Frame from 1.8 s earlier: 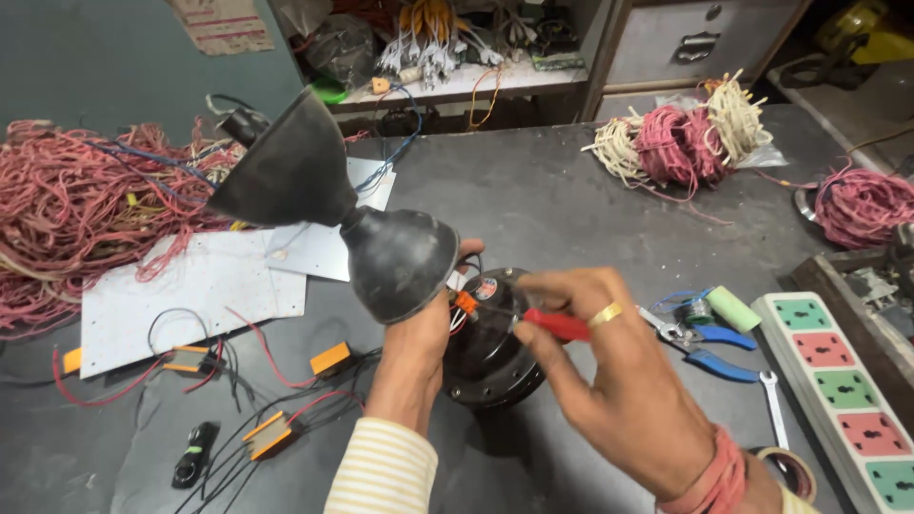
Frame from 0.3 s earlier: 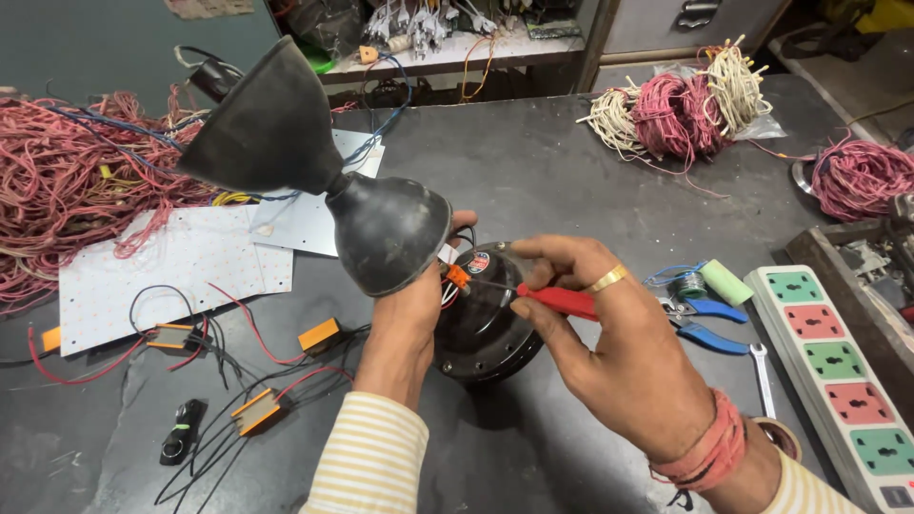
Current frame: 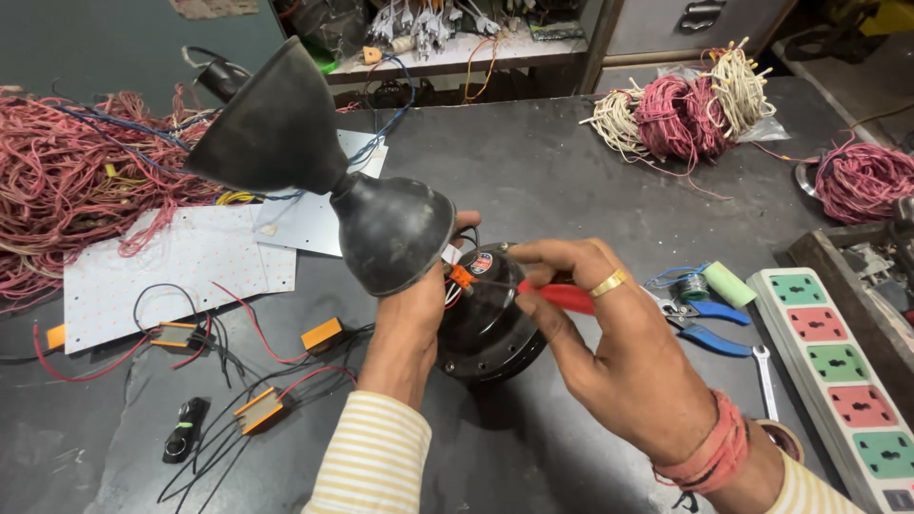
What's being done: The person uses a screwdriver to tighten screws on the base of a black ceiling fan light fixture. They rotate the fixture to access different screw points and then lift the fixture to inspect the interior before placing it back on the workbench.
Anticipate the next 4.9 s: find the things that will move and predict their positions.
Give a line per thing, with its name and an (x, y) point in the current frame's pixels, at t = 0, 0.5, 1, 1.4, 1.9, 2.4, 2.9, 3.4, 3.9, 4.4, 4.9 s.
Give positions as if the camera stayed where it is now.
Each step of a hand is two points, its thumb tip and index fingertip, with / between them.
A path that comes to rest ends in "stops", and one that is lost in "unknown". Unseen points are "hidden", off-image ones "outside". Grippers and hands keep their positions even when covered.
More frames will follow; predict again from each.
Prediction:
black ceiling fan motor with downrod and canopies: (394, 234) (386, 239) (350, 260) (323, 272) (323, 275) (339, 268) (400, 266) (395, 264) (380, 261) (368, 260) (405, 259)
red-handled screwdriver: (554, 296) (572, 277) (567, 318) (533, 356) (505, 407) (585, 306) (607, 286) (606, 265) (574, 271) (561, 273) (609, 316)
left hand: (444, 222)/(474, 221) (436, 225)/(470, 223) (390, 238)/(443, 244) (367, 270)/(380, 263) (334, 267)/(372, 291) (381, 242)/(416, 257) (457, 253)/(472, 253) (452, 250)/(467, 251) (421, 235)/(445, 237) (410, 231)/(439, 236) (448, 242)/(461, 241)
right hand: (530, 308)/(518, 255) (536, 305)/(545, 231) (494, 323)/(529, 273) (462, 419)/(471, 330) (441, 458)/(456, 381) (518, 328)/(511, 260) (582, 291)/(583, 279) (584, 277)/(589, 271) (593, 270)/(615, 246) (574, 284)/(586, 242) (580, 298)/(592, 284)

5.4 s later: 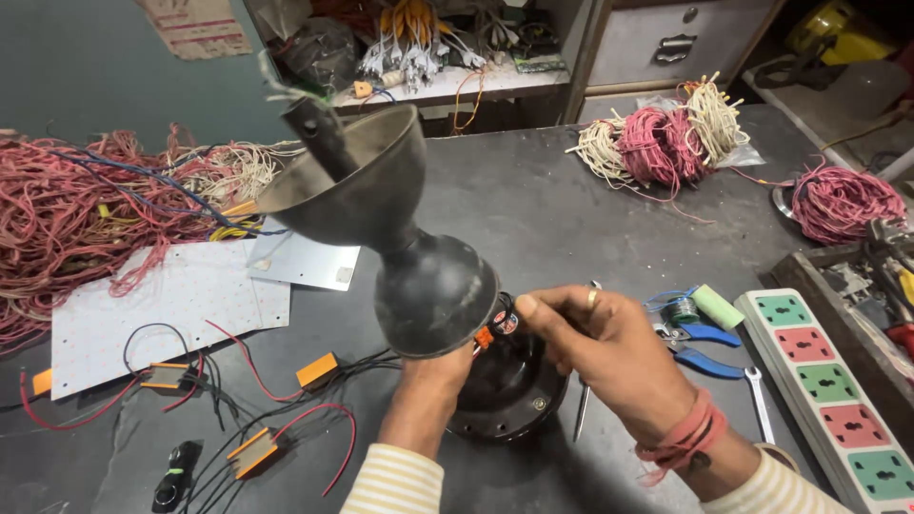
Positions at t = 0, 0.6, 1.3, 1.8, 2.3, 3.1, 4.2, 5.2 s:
black ceiling fan motor with downrod and canopies: (433, 294) (433, 295) (408, 298) (409, 297) (411, 299) (419, 297) (415, 305) (390, 296)
red-handled screwdriver: (583, 405) (583, 405) (583, 405) (583, 405) (583, 405) (583, 405) (583, 405) (618, 298)
left hand: (479, 272)/(461, 264) (470, 288)/(463, 280) (462, 289)/(466, 277) (465, 288)/(469, 277) (466, 286)/(474, 278) (467, 278)/(479, 284) (469, 295)/(485, 304) (432, 273)/(457, 290)
right hand: (530, 309)/(513, 313) (515, 330)/(505, 327) (492, 341)/(495, 337) (492, 343)/(495, 340) (495, 346)/(496, 343) (499, 335)/(483, 323) (523, 334)/(493, 311) (598, 321)/(571, 289)

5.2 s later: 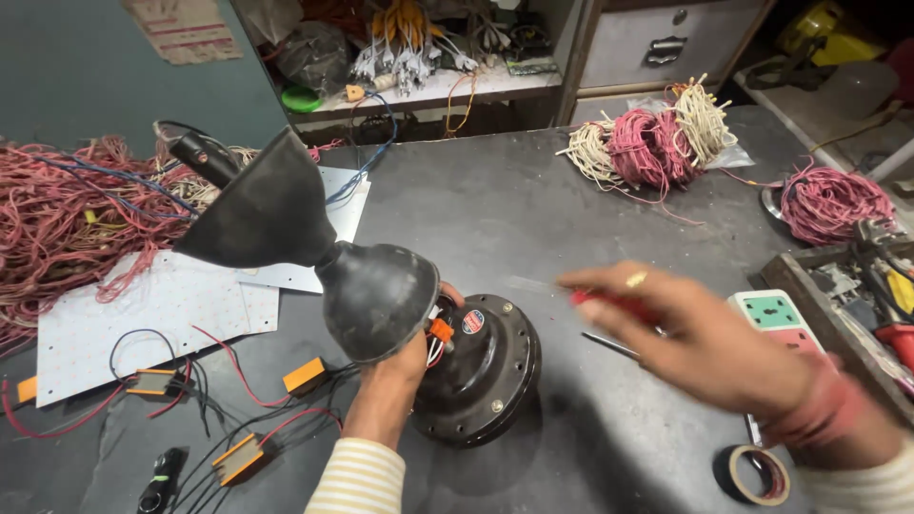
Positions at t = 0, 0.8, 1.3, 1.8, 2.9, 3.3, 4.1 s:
black ceiling fan motor with downrod and canopies: (378, 300) (383, 299) (383, 299) (389, 301) (404, 303) stops
red-handled screwdriver: (600, 301) (545, 334) (545, 334) (535, 338) (570, 363) (556, 359) (553, 354)
left hand: (421, 277)/(446, 293) (431, 282)/(453, 296) (427, 277)/(449, 291) (433, 285)/(453, 298) (452, 295)/(470, 303) (462, 294)/(473, 302) (462, 296)/(473, 302)
right hand: (586, 324)/(559, 292) (525, 354)/(510, 321) (523, 352)/(508, 320) (515, 362)/(509, 329) (516, 358)/(535, 348) (520, 360)/(530, 348) (523, 373)/(535, 350)

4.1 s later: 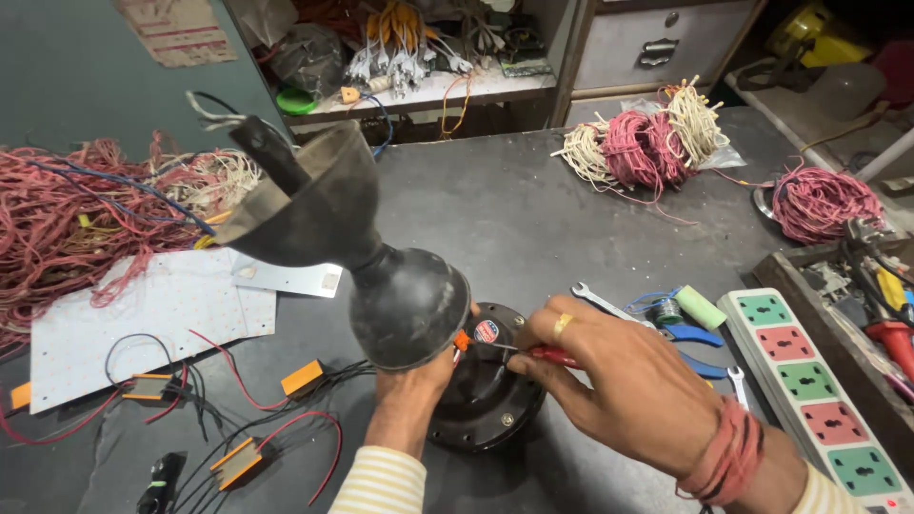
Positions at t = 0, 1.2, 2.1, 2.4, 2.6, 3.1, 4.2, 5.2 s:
red-handled screwdriver: (550, 354) (570, 360) (554, 347) (548, 353) (549, 354) (538, 356) (543, 356) (563, 365)
right hand: (520, 373)/(533, 350) (515, 352)/(525, 367) (522, 364)/(517, 342) (515, 370)/(510, 342) (514, 370)/(510, 346) (512, 369)/(505, 343) (514, 369)/(505, 342) (508, 360)/(505, 347)

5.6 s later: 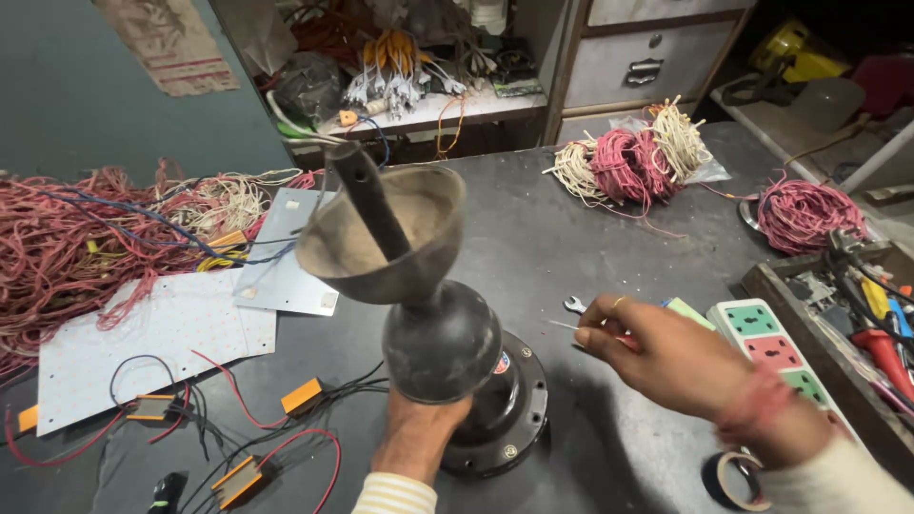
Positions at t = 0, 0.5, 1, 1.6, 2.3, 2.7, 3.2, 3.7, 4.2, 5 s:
black ceiling fan motor with downrod and canopies: (440, 337) (469, 371) (485, 381) (522, 373) (468, 356) (488, 335) (466, 285) (512, 223) (561, 222) (527, 204)
red-handled screwdriver: (620, 340) (612, 351) (602, 365) hidden hidden hidden hidden hidden hidden hidden
left hand: (486, 348)/(461, 308) (510, 405)/(487, 341) (448, 434)/(405, 290) (510, 264)/(494, 292) outside/(344, 154) outside/(501, 98) outside/(457, 14) outside outside outside
right hand: (570, 344)/(580, 336) (527, 394)/(513, 330) (479, 440)/(472, 370) (512, 467)/(481, 328) (491, 448)/(497, 289) (466, 402)/(502, 287) (510, 342)/(530, 257) (611, 305)/(507, 288) (631, 345)/(533, 309) (612, 258)/(492, 276)

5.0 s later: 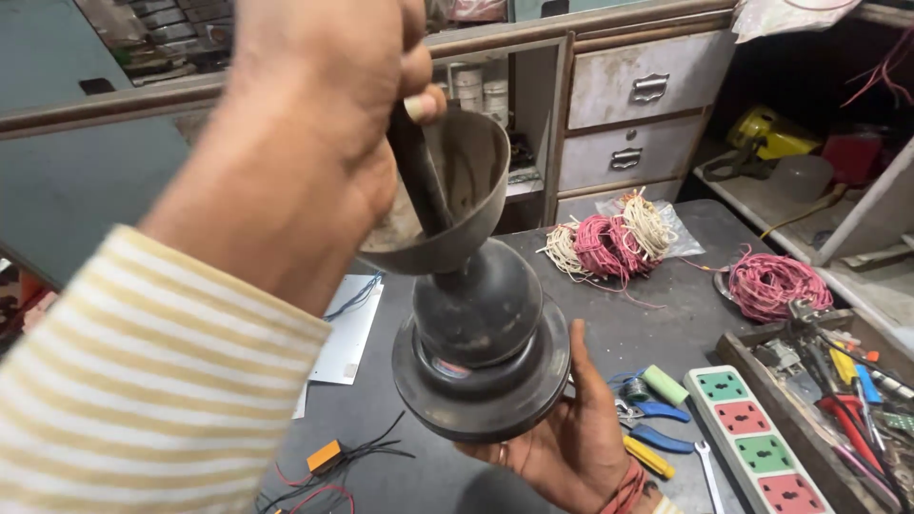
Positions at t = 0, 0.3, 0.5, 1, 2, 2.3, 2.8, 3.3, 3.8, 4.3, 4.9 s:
black ceiling fan motor with downrod and canopies: (478, 304) (480, 331) (485, 337) (486, 329) (513, 324) (511, 327) (510, 320) (503, 319) (511, 325) (499, 314) (494, 326)
left hand: outside outside/(442, 51) outside/(462, 86) outside/(450, 63) outside/(466, 62) outside/(473, 69) outside/(440, 73) (411, 34)/(414, 97) (381, 88)/(390, 141) (306, 93)/(312, 143) (332, 78)/(340, 131)
right hand: (578, 333)/(480, 349) (600, 317)/(531, 306) (501, 396)/(528, 296) (520, 374)/(547, 291) (639, 375)/(546, 364) (626, 372)/(529, 366) (628, 363)/(525, 361) (617, 350)/(500, 352) (620, 334)/(516, 343) (623, 388)/(530, 348) (622, 389)/(516, 368)

